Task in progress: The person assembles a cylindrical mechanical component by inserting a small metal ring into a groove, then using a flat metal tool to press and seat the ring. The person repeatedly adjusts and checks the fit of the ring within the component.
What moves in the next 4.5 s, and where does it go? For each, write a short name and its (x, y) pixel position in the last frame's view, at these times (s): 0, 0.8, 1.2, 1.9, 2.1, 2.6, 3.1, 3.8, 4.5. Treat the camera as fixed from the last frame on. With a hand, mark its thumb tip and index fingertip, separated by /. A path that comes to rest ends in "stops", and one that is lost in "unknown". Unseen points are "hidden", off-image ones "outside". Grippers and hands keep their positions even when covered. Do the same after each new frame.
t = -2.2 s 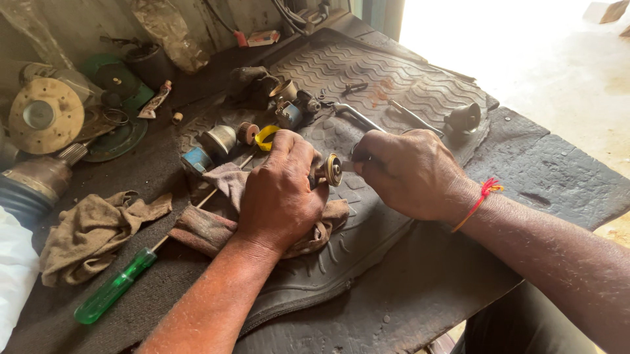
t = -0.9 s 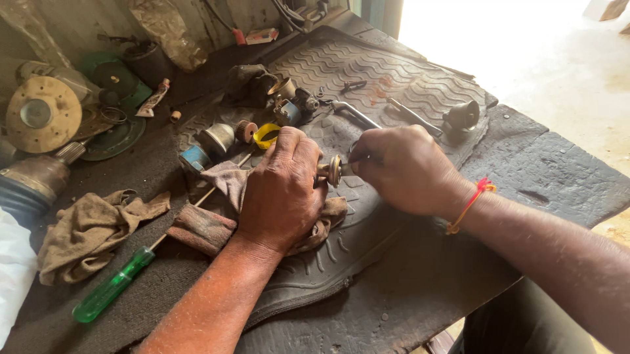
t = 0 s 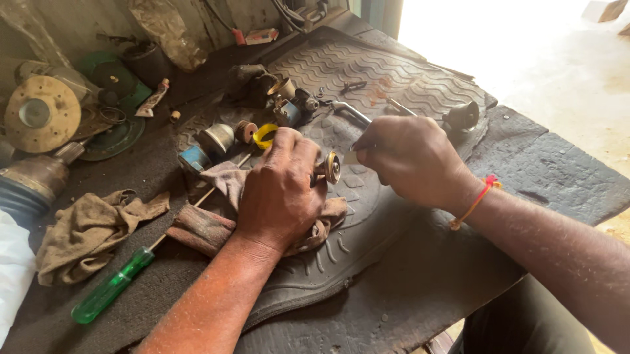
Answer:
flat metal blade: (351, 158) (357, 152) (351, 155) (350, 169) (349, 165) (347, 167) (348, 161) (354, 154) (360, 146)
left hand: (321, 171)/(315, 156) (324, 167)/(317, 148) (327, 167)/(313, 148) (321, 169)/(317, 147) (324, 172)/(315, 149) (322, 170)/(313, 148) (321, 176)/(324, 146) (320, 174)/(324, 152) (333, 173)/(321, 154)
right hand: (362, 156)/(367, 155) (362, 146)/(371, 141) (359, 153)/(361, 147) (354, 168)/(351, 162) (354, 161)/(351, 157) (352, 166)/(350, 158) (351, 160)/(353, 152) (352, 175)/(350, 175) (373, 147)/(374, 140)

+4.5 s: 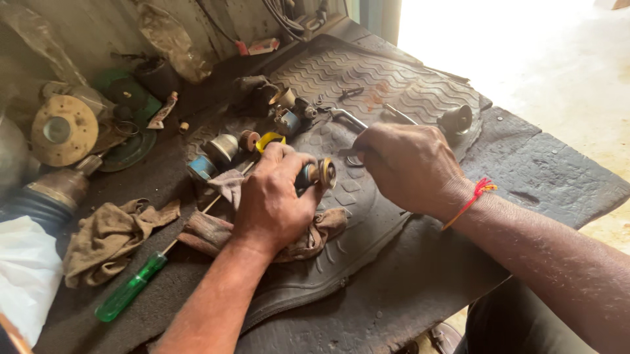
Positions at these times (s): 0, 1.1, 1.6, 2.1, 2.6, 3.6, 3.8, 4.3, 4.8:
cylindrical component with brass rim: (316, 174) (331, 163) (330, 165) (329, 165) (329, 166) (327, 167) (321, 167) stops
flat metal blade: (348, 153) (358, 136) (351, 148) (349, 141) (347, 149) (343, 148) (343, 139) (345, 141) (320, 155)
left hand: (324, 180)/(312, 162) (336, 172)/(325, 153) (335, 171)/(327, 155) (334, 176)/(326, 153) (333, 178)/(326, 154) (333, 176)/(325, 157) (333, 169)/(320, 157) (337, 179)/(323, 161) (335, 180)/(325, 159)
right hand: (361, 153)/(361, 147) (356, 156)/(359, 152) (352, 156)/(354, 162) (357, 152)/(354, 155) (356, 149)/(353, 155) (362, 153)/(361, 151) (363, 145)/(361, 146) (354, 160)/(360, 153) (338, 179)/(335, 174)

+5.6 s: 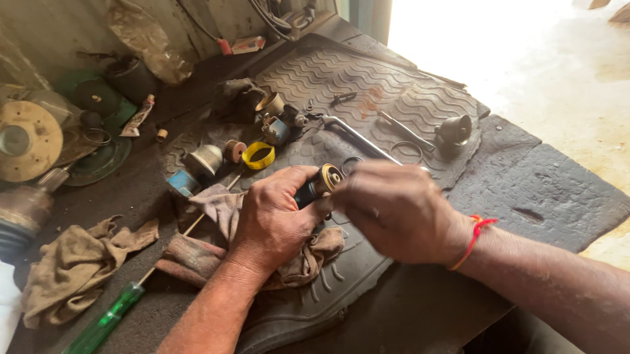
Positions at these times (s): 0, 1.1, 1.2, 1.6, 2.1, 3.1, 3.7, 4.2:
cylindrical component with brass rim: (321, 183) (296, 171) (301, 175) (303, 173) (318, 185) (327, 186) (315, 182) (312, 188)
stained pinkish-beige rag: (293, 256) (287, 253) (296, 249) (292, 257) (304, 263) stops
small dark piece of sandpaper: hidden hidden hidden hidden hidden (341, 150) (310, 173) (313, 173)
left hand: (339, 201)/(325, 173) (318, 182)/(302, 170) (322, 184)/(305, 170) (324, 185)/(306, 170) (342, 200)/(317, 175) (336, 198)/(321, 180) (323, 188)/(313, 183) (322, 189)/(315, 174)
right hand: (343, 206)/(335, 203) (331, 259)/(343, 249) (329, 257)/(353, 248) (325, 271)/(323, 260) (305, 250)/(321, 223) (335, 161)/(329, 153) (334, 199)/(307, 168) (336, 195)/(309, 168)

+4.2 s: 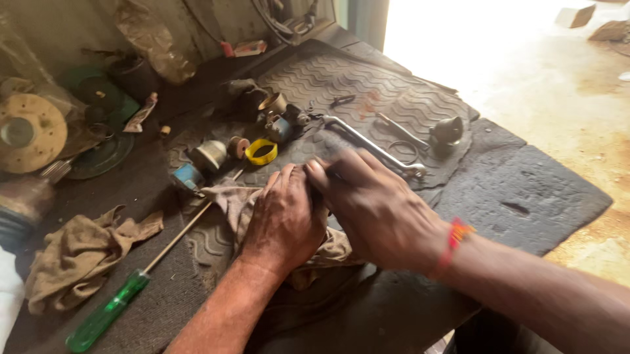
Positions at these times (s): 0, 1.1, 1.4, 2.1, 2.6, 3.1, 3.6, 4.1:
cylindrical component with brass rim: (312, 185) (299, 193) (312, 189) (311, 190) (309, 194) (309, 198) (310, 195) (294, 181)
small dark piece of sandpaper: (315, 169) (305, 179) (306, 168) (304, 167) (320, 172) (296, 179) (305, 172) (323, 184)
left hand: (322, 186)/(315, 172) (312, 191)/(315, 173) (326, 198)/(317, 184) (324, 201)/(325, 186) (315, 207)/(325, 185) (325, 206)/(329, 196) (323, 207)/(324, 199) (315, 203)/(315, 182)
right hand: (336, 190)/(311, 164) (332, 215)/(302, 184) (328, 177)/(312, 168) (328, 179)/(308, 168) (335, 190)/(307, 176) (328, 185)/(296, 180) (331, 175)/(302, 176) (349, 188)/(329, 182)

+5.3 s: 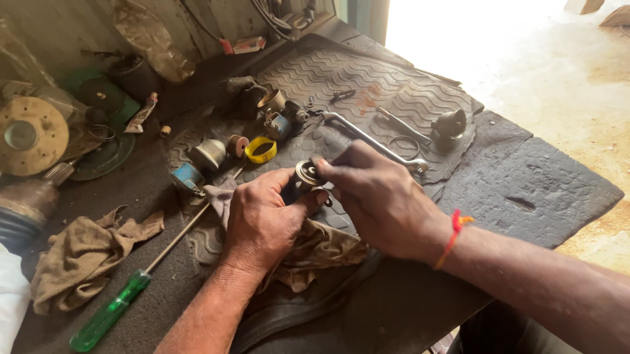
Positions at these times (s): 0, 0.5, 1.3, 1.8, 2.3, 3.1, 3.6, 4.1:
cylindrical component with brass rim: (305, 180) (308, 180) (288, 184) (292, 190) (292, 185) stops
small dark piece of sandpaper: (317, 164) (324, 124) (286, 160) (286, 160) (292, 165) (294, 161) (296, 158) (300, 171)
right hand: (338, 185)/(312, 164) (347, 144)/(329, 131) (308, 245)/(301, 155) (300, 247)/(296, 151) (307, 264)/(300, 164) (302, 239)/(297, 144) (308, 264)/(303, 156) (333, 204)/(308, 178)

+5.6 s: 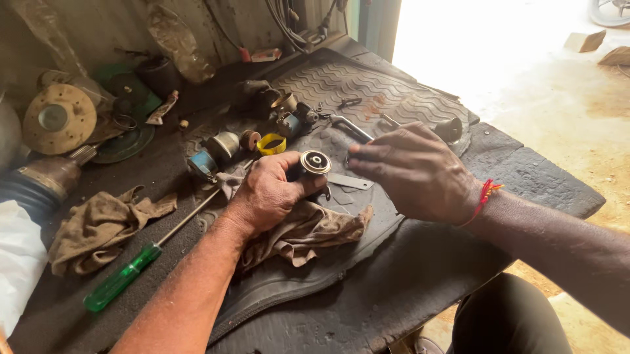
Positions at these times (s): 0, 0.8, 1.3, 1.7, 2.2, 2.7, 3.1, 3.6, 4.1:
cylindrical component with brass rim: (310, 166) (227, 94) (281, 137) (291, 180) (295, 184) (283, 171) (243, 128) (318, 171) (317, 174)
stained pinkish-beige rag: (305, 228) (273, 204) (321, 178) (319, 170) (315, 172) (326, 196) (297, 191) (327, 209) (327, 209)
left hand: (326, 179)/(327, 169) (250, 104)/(244, 96) (298, 145)/(295, 142) (320, 197)/(318, 183) (320, 204)/(321, 185) (301, 185)/(298, 162) (268, 140)/(259, 123) (328, 178)/(325, 162) (333, 185)/(330, 173)
right hand: (369, 173)/(350, 171) (284, 276)/(245, 227) (343, 145)/(339, 141) (307, 186)/(308, 163) (301, 181)/(312, 168) (316, 167)/(318, 157) (288, 210)/(292, 173) (339, 124)/(342, 116) (449, 133)/(447, 114)

